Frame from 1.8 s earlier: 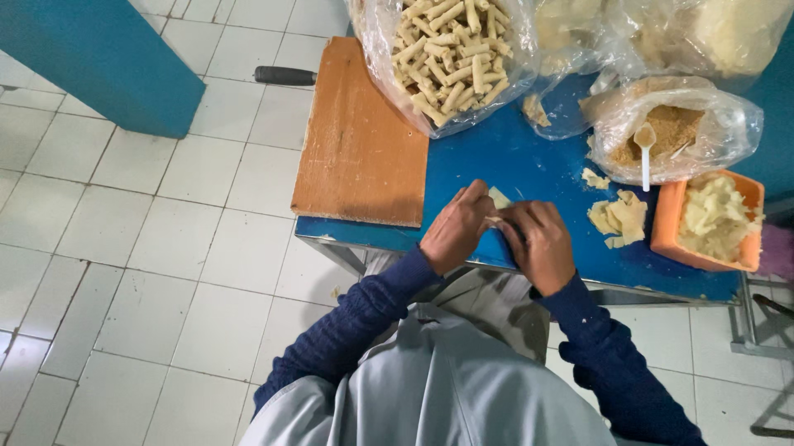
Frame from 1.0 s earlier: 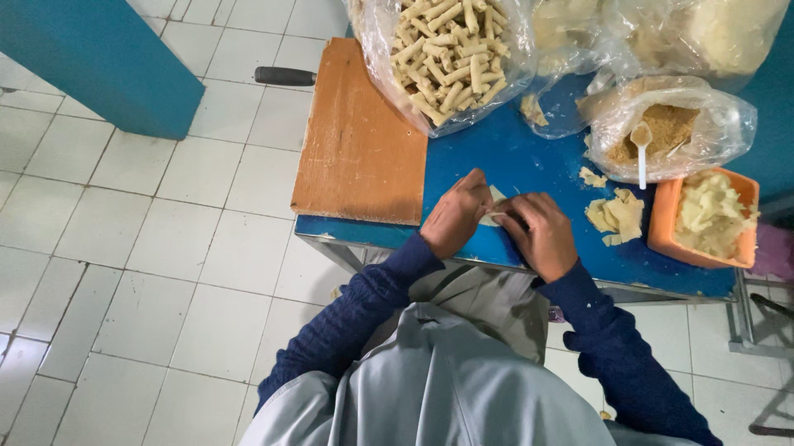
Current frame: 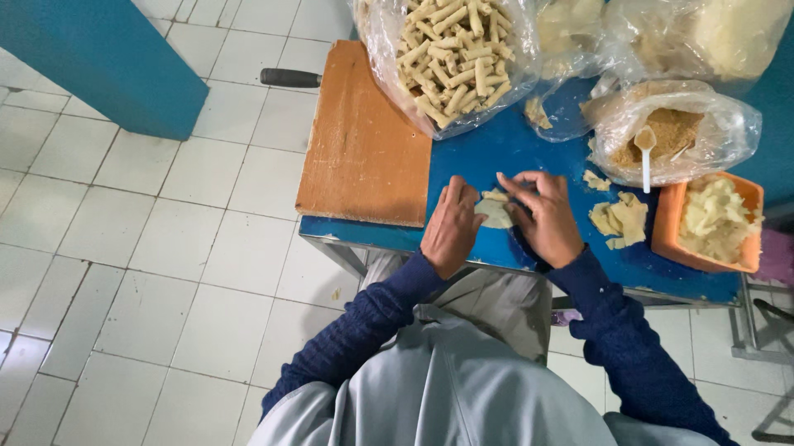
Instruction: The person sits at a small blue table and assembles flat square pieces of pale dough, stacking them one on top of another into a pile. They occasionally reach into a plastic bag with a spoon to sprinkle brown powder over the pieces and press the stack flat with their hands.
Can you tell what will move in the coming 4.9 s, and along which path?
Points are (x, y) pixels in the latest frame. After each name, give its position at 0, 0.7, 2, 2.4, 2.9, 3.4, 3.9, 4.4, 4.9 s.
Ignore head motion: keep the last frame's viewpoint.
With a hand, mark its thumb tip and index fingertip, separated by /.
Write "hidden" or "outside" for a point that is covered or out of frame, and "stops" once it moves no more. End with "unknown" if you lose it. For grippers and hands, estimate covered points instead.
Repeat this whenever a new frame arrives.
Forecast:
white plastic spoon: (645, 152) hidden (640, 168) (642, 163) (565, 205) (508, 227) (588, 197) (664, 142) (664, 142)
left hand: (484, 222)/(477, 199) (485, 214)/(480, 208) (469, 223)/(479, 202) (467, 224)/(475, 199) (468, 220)/(469, 210) (474, 221)/(479, 198) (481, 237)/(488, 209) (484, 234)/(488, 216) (483, 233)/(489, 215)
right hand: (509, 208)/(497, 177) (580, 111)/(576, 86) (657, 186)/(655, 181) (670, 182)/(667, 179) (602, 226)/(600, 214) (550, 246)/(541, 233) (624, 226)/(623, 216) (556, 233)/(549, 222) (515, 256)/(519, 234)

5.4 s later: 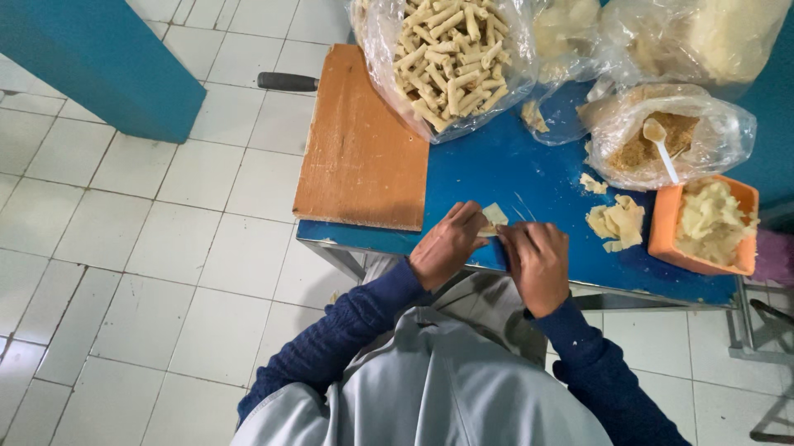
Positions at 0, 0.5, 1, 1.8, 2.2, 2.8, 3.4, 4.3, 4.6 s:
small filled dough wrapper: (493, 223) (494, 219) (494, 218) (495, 215) (495, 207) (492, 199) hidden hidden hidden
left hand: (484, 242)/(484, 228) (485, 219)/(486, 218) (490, 224)/(486, 219) (489, 220)/(489, 213) (488, 207)/(487, 205) (484, 203)/(476, 204) (475, 210)/(478, 202) (491, 222)/(488, 207) (489, 226)/(488, 214)
right hand: (502, 236)/(502, 228) (502, 226)/(499, 220) (496, 229)/(498, 223) (503, 223)/(503, 215) (514, 224)/(503, 204) (511, 210)/(503, 193) (537, 116)/(524, 97) (534, 19)/outside (538, 16)/outside

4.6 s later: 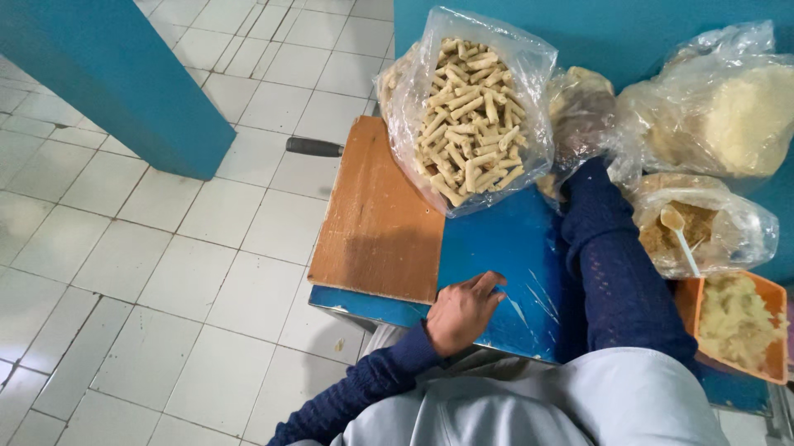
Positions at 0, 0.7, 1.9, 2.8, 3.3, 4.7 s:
stack of pale dough squares: hidden hidden (499, 272) (493, 276) (493, 276) (498, 293)
folded piece of pale dough: hidden hidden hidden (580, 184) (601, 141) hidden
left hand: (502, 296)/(501, 283) (502, 295)/(502, 285) (499, 280)/(488, 268) (497, 286)/(485, 267) (497, 284)/(483, 268) (487, 260)/(506, 271)
right hand: (554, 94)/(566, 66) (557, 100)/(568, 72) (545, 175)/(557, 143) (579, 183)/(583, 163) (582, 149)/(597, 133) (529, 294)/(522, 282)

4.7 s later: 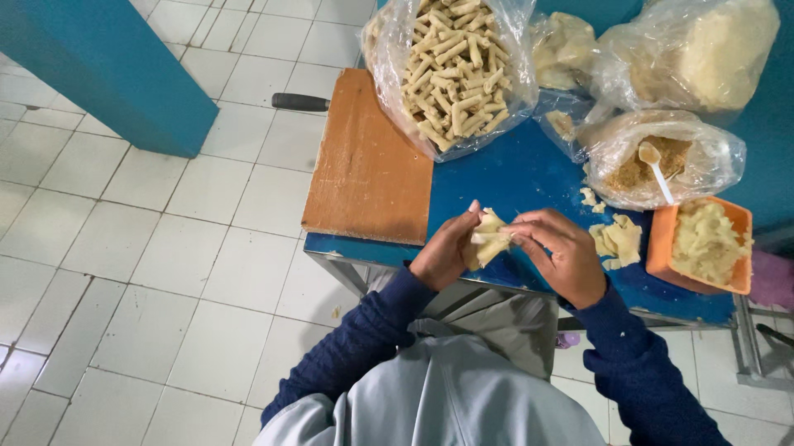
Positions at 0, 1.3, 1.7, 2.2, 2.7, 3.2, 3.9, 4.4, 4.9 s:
stack of pale dough squares: (486, 239) (485, 246) (487, 248) (480, 244) (482, 235) (485, 220) (479, 235) (485, 235) (469, 237)
thin pale dough square: (495, 238) (520, 189) stops
thin pale dough square: hidden hidden (515, 225) (515, 192) (517, 196) stops
thin pale dough square: hidden hidden hidden hidden hidden (502, 230) (537, 239) (525, 257) (551, 241)
left hand: (475, 210)/(494, 220) (478, 227)/(493, 235) (494, 243)/(495, 236) (488, 242)/(491, 232) (470, 243)/(487, 219) (487, 238)/(466, 194) (487, 237)/(493, 220) (507, 247)/(501, 246) (480, 237)/(479, 245)
right hand: (516, 236)/(509, 225) (512, 235)/(512, 216) (528, 223)/(525, 221) (527, 193)/(528, 190) (522, 209)/(521, 203) (492, 252)/(512, 231) (549, 234)/(544, 231) (525, 245)/(524, 245) (556, 224)/(551, 225)

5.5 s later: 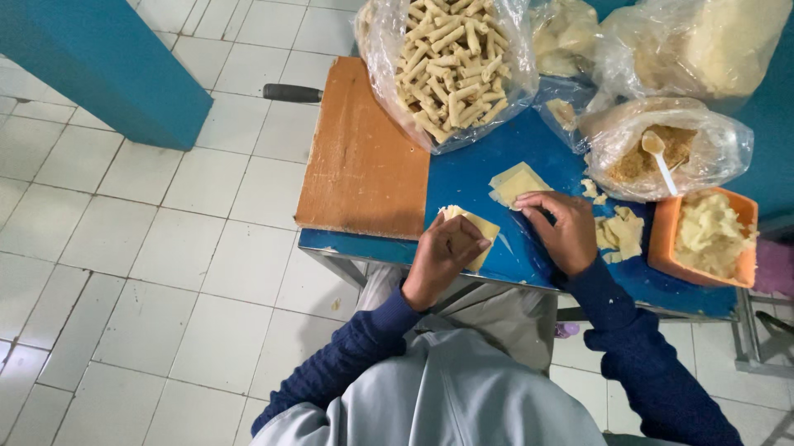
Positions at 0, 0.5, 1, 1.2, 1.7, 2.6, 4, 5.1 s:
stack of pale dough squares: (470, 235) (472, 237) (489, 236) (504, 239) (498, 216) (476, 216) (487, 231) (478, 226)
thin pale dough square: hidden hidden hidden hidden (507, 215) (525, 202) stops
thin pale dough square: hidden hidden hidden hidden hidden hidden (497, 227) (523, 217)
left hand: (489, 243)/(475, 244) (493, 245)/(475, 246) (505, 235)/(503, 238) (496, 227)/(508, 219) (484, 227)/(467, 187) (464, 218)/(468, 205) (487, 235)/(485, 220) (459, 224)/(460, 215)
right hand: (524, 208)/(520, 205) (526, 212)/(521, 208) (513, 239)/(513, 226) (574, 221)/(570, 210) (503, 236)/(511, 222) (538, 208)/(535, 201) (505, 239)/(508, 232) (522, 235)/(519, 225)

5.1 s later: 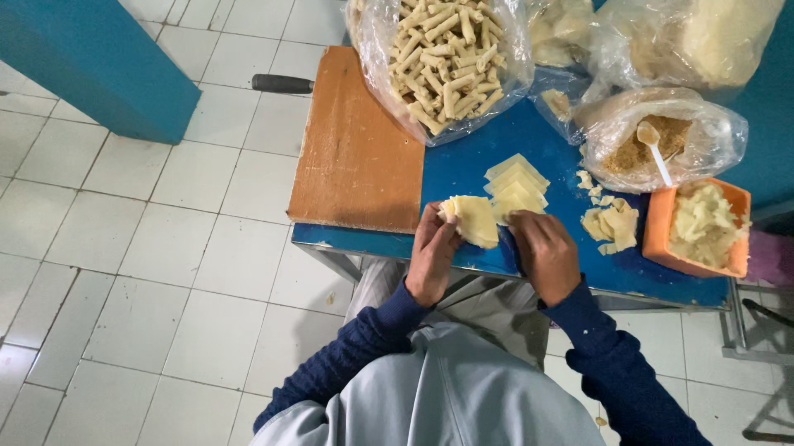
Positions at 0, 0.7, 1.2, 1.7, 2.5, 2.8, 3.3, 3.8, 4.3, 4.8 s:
thin pale dough square: hidden (495, 216) (521, 214) (513, 217) hidden hidden (515, 220) (515, 220) hidden hidden
thin pale dough square: hidden hidden hidden hidden (490, 220) (491, 217) (541, 195) (515, 229) hidden hidden
thin pale dough square: hidden hidden hidden hidden hidden hidden hidden hidden (493, 216) (504, 229)
left hand: (454, 218)/(455, 208) (482, 229)/(475, 213) (469, 223)/(461, 216) (460, 219)/(455, 210) (473, 222)/(470, 213) (473, 221)/(467, 222) (450, 212)/(452, 214) (436, 209)/(446, 209) (469, 219)/(473, 216) (481, 228)/(470, 216)
right hand: (517, 228)/(514, 218) (494, 231)/(498, 228) (550, 215)/(545, 212) (515, 231)/(514, 226) (493, 231)/(499, 226) (496, 233)/(501, 230) (546, 215)/(549, 211) (515, 249)/(509, 237) (491, 240)/(500, 227) (525, 230)/(520, 232)

